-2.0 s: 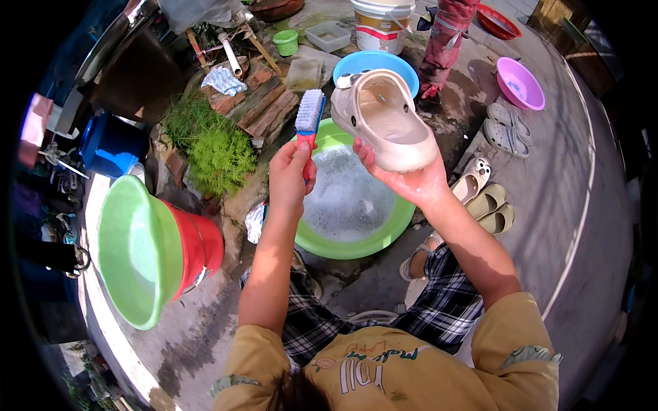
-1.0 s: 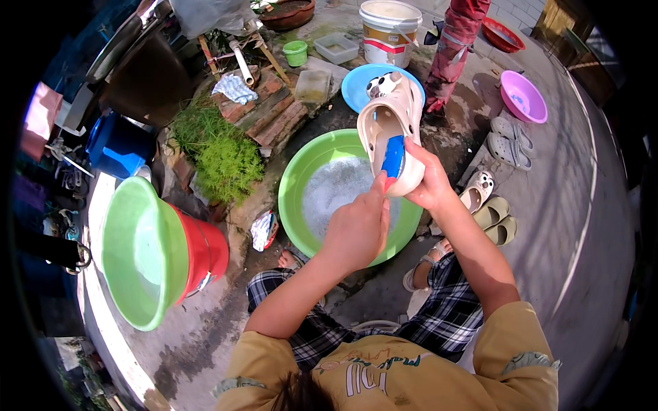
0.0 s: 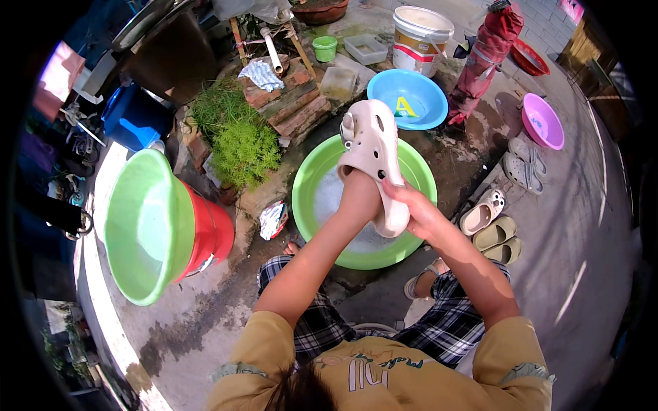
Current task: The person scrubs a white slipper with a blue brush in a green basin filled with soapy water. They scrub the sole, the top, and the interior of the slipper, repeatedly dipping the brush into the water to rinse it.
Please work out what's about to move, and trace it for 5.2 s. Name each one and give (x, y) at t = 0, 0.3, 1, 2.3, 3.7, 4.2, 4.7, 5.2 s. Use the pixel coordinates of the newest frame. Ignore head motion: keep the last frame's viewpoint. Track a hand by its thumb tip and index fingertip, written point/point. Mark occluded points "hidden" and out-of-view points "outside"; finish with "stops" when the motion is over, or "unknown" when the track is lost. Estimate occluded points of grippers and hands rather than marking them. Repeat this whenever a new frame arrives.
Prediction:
white clog slipper with cartoon face: (376, 162) (381, 165) (380, 165) (413, 148) (391, 167) (386, 159) (451, 137) (436, 148)
blue scrub brush with red handle: hidden hidden hidden (413, 190) hidden hidden (398, 142) (398, 138)
left hand: (385, 174)/(379, 154) (382, 165)/(388, 158) (387, 162)/(387, 147) (414, 197)/(417, 191) (388, 166)/(385, 160) (374, 157)/(371, 164) (381, 171)/(387, 152) (375, 166)/(394, 148)
right hand: (388, 177)/(377, 170) (391, 179)/(381, 175) (390, 181)/(383, 172) (431, 142)/(404, 142) (397, 164)/(394, 152) (398, 156)/(387, 147) (472, 124)/(450, 116) (447, 136)/(427, 131)

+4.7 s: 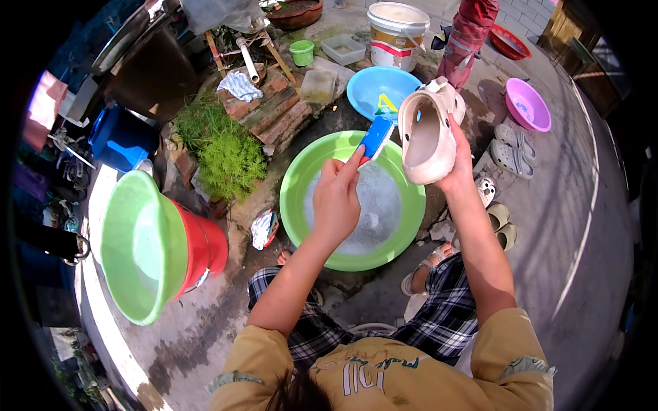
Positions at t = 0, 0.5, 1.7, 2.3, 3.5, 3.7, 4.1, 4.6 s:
white clog slipper with cartoon face: (430, 132) (415, 144) (417, 132) (362, 160) (393, 139) (376, 158) (376, 168) (418, 127)
blue scrub brush with red handle: (374, 142) (374, 138) (402, 171) hidden (391, 159) (393, 161) (397, 165) (402, 169)
left hand: (359, 173)/(364, 154) (353, 168)/(371, 149) (393, 193)/(393, 173) (370, 167)/(368, 150) (386, 182)/(376, 176) (375, 178)/(364, 162) (364, 178)/(360, 169) (384, 210)/(388, 174)
right hand: (450, 116)/(427, 110) (424, 131)/(405, 128) (431, 126)/(411, 122) (373, 167)/(366, 150) (409, 137)/(387, 138) (385, 158)/(370, 157) (382, 162)/(368, 160) (424, 132)/(430, 115)

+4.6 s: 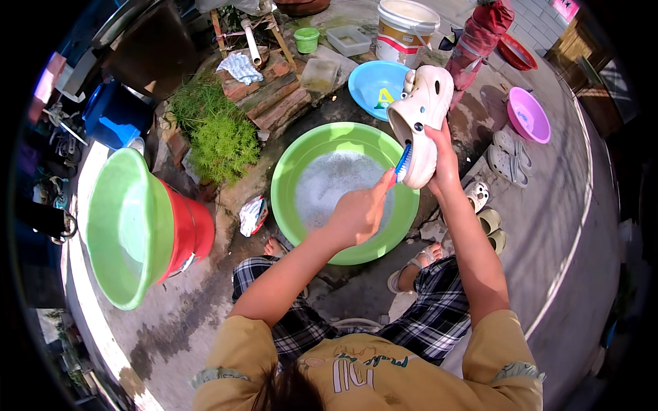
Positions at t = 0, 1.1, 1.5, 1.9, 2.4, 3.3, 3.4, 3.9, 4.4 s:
white clog slipper with cartoon face: (422, 123) (400, 127) (415, 126) (410, 121) (417, 133) (412, 139) (426, 129) (446, 119) (443, 126)
blue scrub brush with red handle: (402, 164) (385, 138) (372, 150) (392, 167) (393, 170) (399, 173) (395, 174) (387, 173) (393, 175)
left hand: (380, 204)/(387, 168) (362, 163)/(368, 145) (367, 175)/(369, 152) (384, 188)/(387, 150) (389, 191)/(390, 152) (394, 193)/(391, 154) (387, 194)/(387, 157) (381, 193)/(375, 155) (388, 191)/(385, 154)
right hand: (428, 129)/(435, 112) (431, 127)/(397, 119) (439, 121)/(414, 111) (405, 137)/(422, 124) (424, 128)/(409, 123) (403, 138)/(423, 149) (417, 125)/(430, 127) (442, 116)/(447, 118) (442, 121)/(435, 123)

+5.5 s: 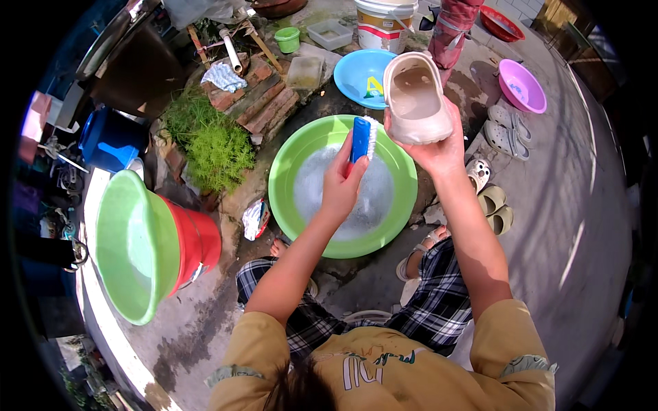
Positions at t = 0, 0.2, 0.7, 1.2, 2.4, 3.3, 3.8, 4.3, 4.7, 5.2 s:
white clog slipper with cartoon face: (416, 98) (375, 113) (383, 113) (387, 115) (381, 135) (339, 137) (354, 138) (345, 131) (352, 134) (349, 149)
blue scrub brush with red handle: (362, 144) (325, 126) (362, 148) (367, 155) (335, 125) (368, 147) (305, 113) (371, 150) (273, 120) (275, 126)
left hand: (360, 159)/(350, 133) (348, 141)/(343, 126) (379, 177)/(355, 125) (362, 181)/(370, 150) (328, 148)/(327, 119) (355, 159)/(358, 132) (326, 138)/(321, 113) (358, 162)/(359, 136) (293, 129)/(288, 122) (307, 134)/(297, 140)
right hand: (440, 101)/(408, 89) (413, 119)/(378, 111) (390, 125)/(379, 128) (392, 126)/(377, 131) (393, 145)/(385, 145) (398, 152)/(389, 133) (387, 159)/(387, 135) (395, 158)/(394, 135) (380, 155)/(392, 132) (366, 160)/(370, 157)

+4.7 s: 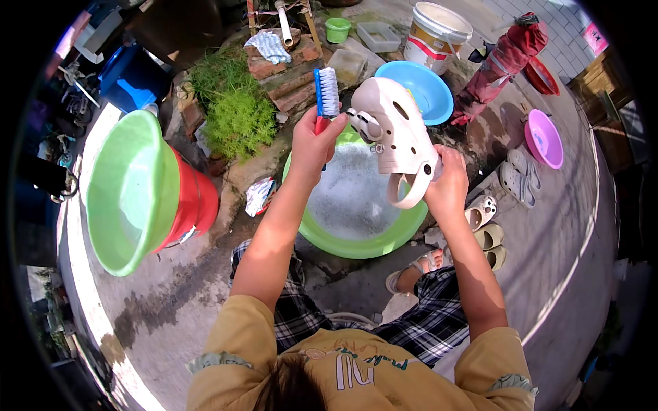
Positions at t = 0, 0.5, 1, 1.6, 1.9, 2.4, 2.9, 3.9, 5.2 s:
white clog slipper with cartoon face: (396, 139) (388, 153) (395, 145) (402, 169) (405, 169) (411, 163) (398, 176) (383, 174) (419, 112)
blue scrub brush with red handle: (326, 101) (327, 108) (393, 133) (394, 146) (386, 149) (390, 142) (383, 132) (389, 150) (375, 140)
left hand: (345, 117)/(339, 108) (357, 126)/(344, 129) (380, 156)/(391, 124) (386, 167)/(400, 144) (378, 168)/(395, 149) (392, 162)/(379, 127) (388, 163)/(395, 134) (379, 162)/(381, 139) (366, 167)/(363, 140)
right hand: (417, 167)/(434, 149) (404, 168)/(406, 166) (408, 158)/(414, 147) (409, 175)/(405, 169) (417, 174)/(410, 165) (421, 173)/(414, 154) (404, 183)/(408, 152) (394, 170)/(394, 146) (431, 121)/(437, 108)

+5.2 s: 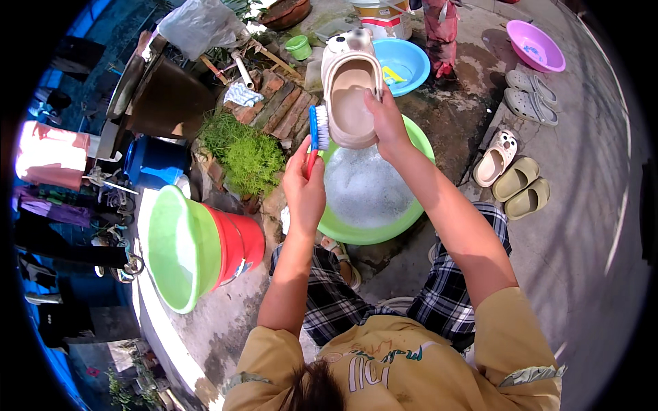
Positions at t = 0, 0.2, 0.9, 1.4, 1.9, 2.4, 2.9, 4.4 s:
white clog slipper with cartoon face: (353, 90) (342, 88) (342, 92) (337, 107) (341, 138) (384, 147) (384, 187) (385, 171)
blue scrub brush with red handle: (318, 136) (320, 137) (349, 113) (345, 113) (368, 139) (382, 157) (376, 183) (349, 164)
left hand: (320, 161)/(309, 141) (321, 161)/(309, 139) (355, 134)/(342, 116) (349, 136)/(339, 121) (356, 138)/(346, 127) (371, 174)/(375, 164) (369, 187)/(365, 191) (351, 175)/(354, 176)
right hand: (362, 93)/(371, 77) (356, 91)/(368, 71) (357, 97)/(363, 88) (353, 122)/(350, 109) (363, 150)/(362, 122) (389, 159)/(392, 144) (390, 193)/(396, 190) (390, 187)/(385, 155)

